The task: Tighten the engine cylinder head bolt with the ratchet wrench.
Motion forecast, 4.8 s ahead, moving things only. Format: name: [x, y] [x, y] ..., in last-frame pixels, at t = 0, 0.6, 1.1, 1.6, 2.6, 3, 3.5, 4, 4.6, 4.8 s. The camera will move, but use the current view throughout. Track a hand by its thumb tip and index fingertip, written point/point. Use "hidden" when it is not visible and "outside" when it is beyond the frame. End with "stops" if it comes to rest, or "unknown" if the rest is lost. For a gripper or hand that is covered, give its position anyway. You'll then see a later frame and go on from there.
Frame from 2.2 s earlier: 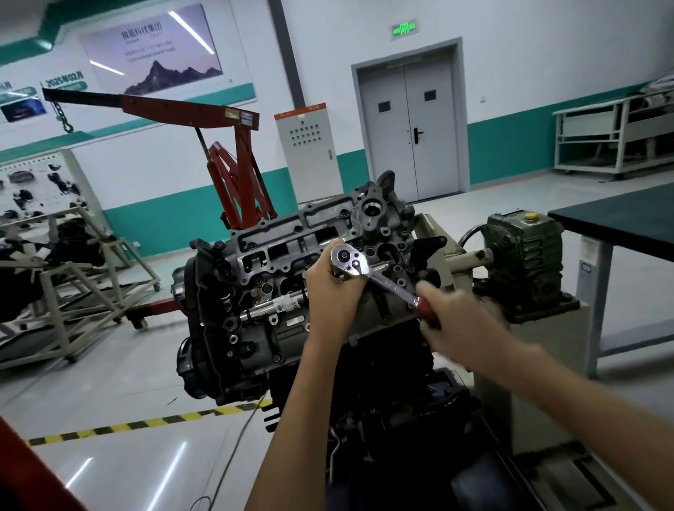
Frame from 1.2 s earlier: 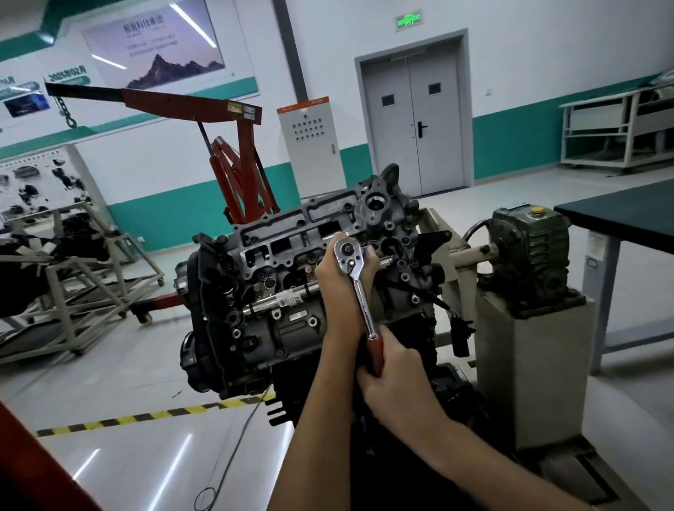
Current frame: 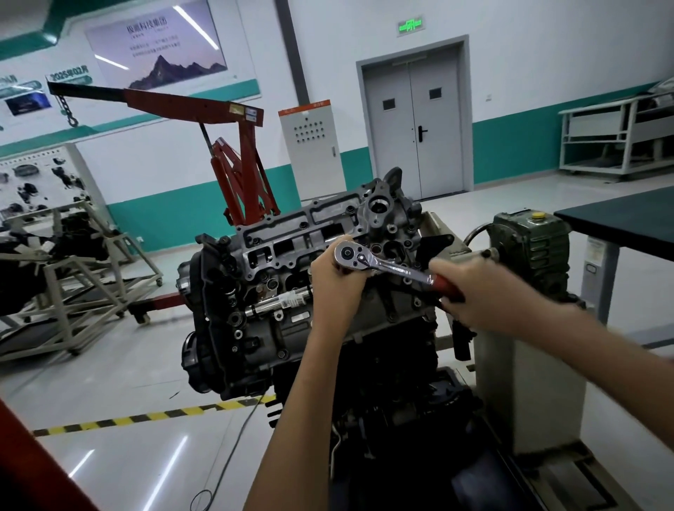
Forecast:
chrome ratchet wrench with red handle: [400, 271] [399, 262] [368, 301] [400, 255] [378, 300] [400, 260] [366, 303] [395, 280] [401, 250] [397, 277]
left hand: [367, 258]/[359, 270] [368, 249]/[356, 268] [368, 238]/[356, 262] [366, 247]/[356, 268] [369, 239]/[361, 263] [367, 241]/[357, 265] [371, 238]/[362, 261] [366, 244]/[355, 269] [363, 250]/[351, 271] [367, 244]/[358, 268]
right hand: [443, 298]/[437, 288] [445, 281]/[437, 274] [361, 352]/[369, 353] [437, 256]/[441, 253] [385, 347]/[393, 341] [437, 271]/[440, 266] [369, 358]/[373, 352] [426, 300]/[425, 292] [436, 249]/[433, 242] [428, 295]/[424, 285]

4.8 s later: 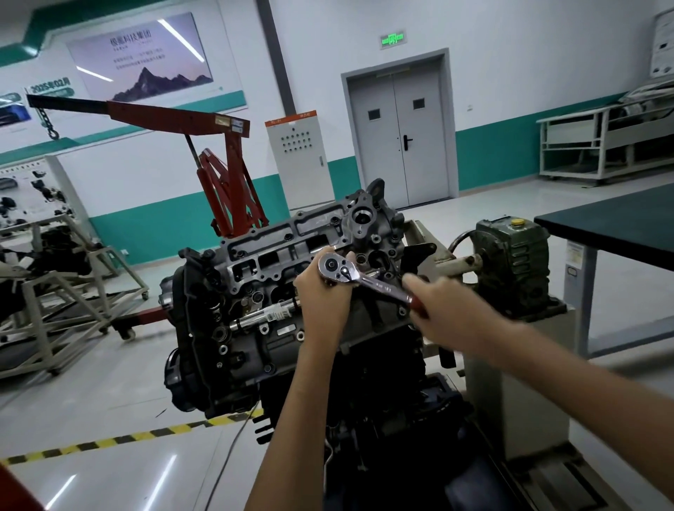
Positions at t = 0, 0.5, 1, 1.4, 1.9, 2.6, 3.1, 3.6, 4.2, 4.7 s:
chrome ratchet wrench with red handle: [380, 288] [381, 280] [349, 316] [380, 262] [374, 297] [363, 308] [366, 309] [381, 266] [377, 291] [349, 316]
right hand: [412, 305]/[408, 296] [416, 289]/[413, 284] [344, 370]/[345, 361] [416, 260]/[417, 252] [402, 322]/[403, 312] [376, 353]/[374, 343] [371, 359]/[373, 353] [420, 265]/[418, 260] [410, 316]/[408, 308] [347, 371]/[348, 360]

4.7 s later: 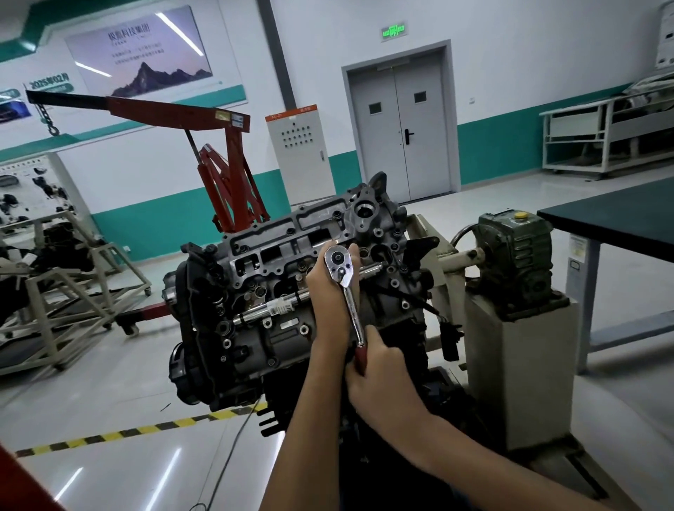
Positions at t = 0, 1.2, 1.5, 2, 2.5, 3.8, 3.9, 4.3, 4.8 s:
chrome ratchet wrench with red handle: [352, 310] [380, 269] [352, 304] [381, 287] [387, 265] [355, 309] [376, 296] [378, 294] [386, 265]
left hand: [355, 245]/[347, 267] [349, 255]/[339, 272] [354, 244]/[346, 267] [353, 255]/[347, 265] [351, 257]/[342, 271] [345, 255]/[345, 262] [348, 258]/[349, 263] [356, 256]/[351, 266] [350, 260]/[342, 273]
right hand: [350, 364]/[351, 353] [416, 281]/[415, 275] [352, 363]/[354, 352] [402, 323]/[400, 312] [424, 278]/[422, 275] [365, 356]/[369, 344] [399, 332]/[398, 322] [397, 333]/[399, 323] [423, 276]/[423, 267]

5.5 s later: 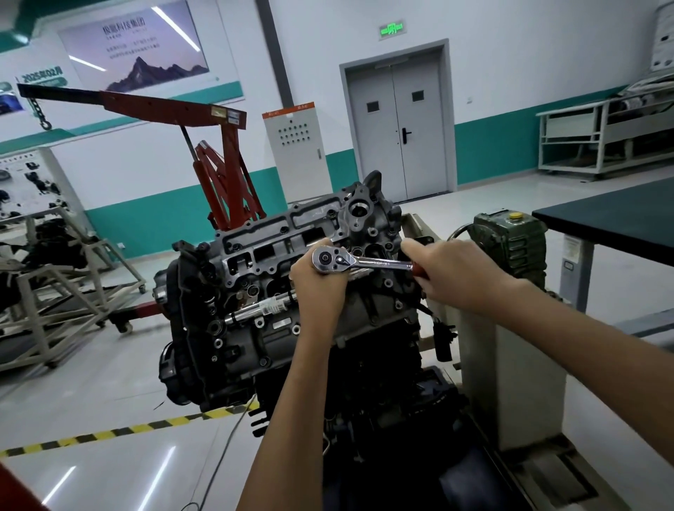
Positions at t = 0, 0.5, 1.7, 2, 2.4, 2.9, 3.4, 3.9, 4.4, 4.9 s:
chrome ratchet wrench with red handle: [377, 263] [358, 302] [373, 294] [360, 302] [372, 289] [382, 266] [353, 302] [371, 291] [381, 264] [348, 305]
right hand: [416, 270]/[415, 264] [382, 339]/[380, 326] [386, 336]/[387, 324] [376, 346]/[374, 331] [398, 322]/[399, 309] [419, 279]/[419, 271] [369, 351]/[366, 331] [388, 332]/[387, 319] [421, 271]/[419, 265] [365, 351]/[362, 330]

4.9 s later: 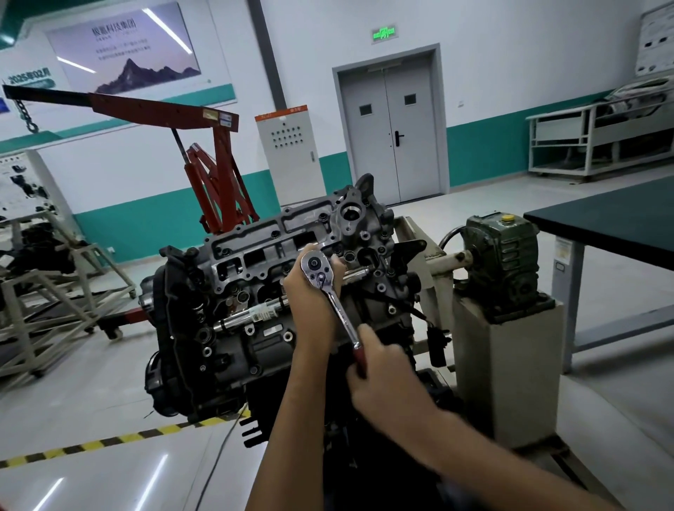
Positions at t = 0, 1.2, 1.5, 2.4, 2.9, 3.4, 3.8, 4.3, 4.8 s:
chrome ratchet wrench with red handle: [340, 311] [362, 297] [348, 306] [371, 283] [332, 316] [369, 291] [357, 303] [345, 312] [368, 269]
left hand: [330, 257]/[325, 268] [340, 251]/[333, 272] [330, 251]/[328, 267] [336, 248]/[332, 277] [332, 246]/[326, 272] [341, 248]/[335, 277] [332, 248]/[332, 276] [339, 246]/[331, 277] [331, 249]/[325, 280]
right hand: [358, 358]/[355, 336] [377, 339]/[377, 326] [364, 357]/[360, 340] [406, 294]/[399, 286] [328, 374]/[330, 353] [389, 330]/[390, 316] [389, 331]/[382, 313] [344, 371]/[349, 355] [409, 279]/[403, 269]

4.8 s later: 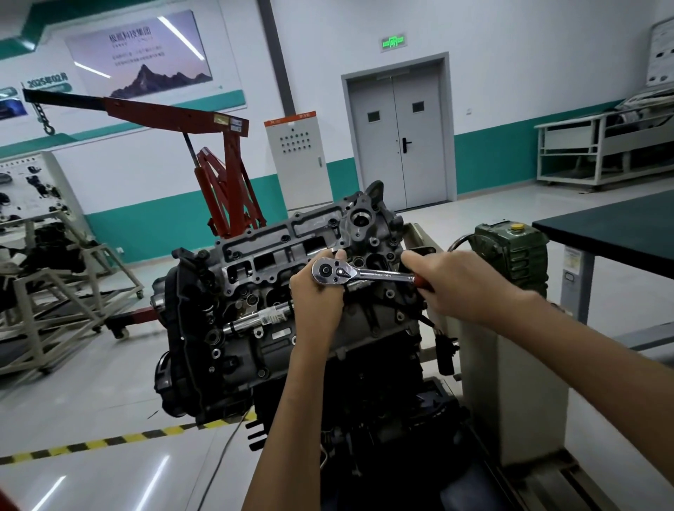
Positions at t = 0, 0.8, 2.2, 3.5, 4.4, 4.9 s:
chrome ratchet wrench with red handle: [377, 275] [377, 274] [379, 276] [380, 283] [377, 291] [373, 292]
left hand: [341, 255]/[335, 285] [340, 258]/[342, 275] [345, 275]/[338, 282] [348, 276]/[342, 282] [341, 274]/[339, 284] [345, 269]/[337, 282]
right hand: [419, 287]/[413, 276] [416, 291]/[415, 288] [420, 290]/[419, 284] [419, 299]/[419, 290] [412, 316]/[408, 304] [412, 315]/[408, 305]

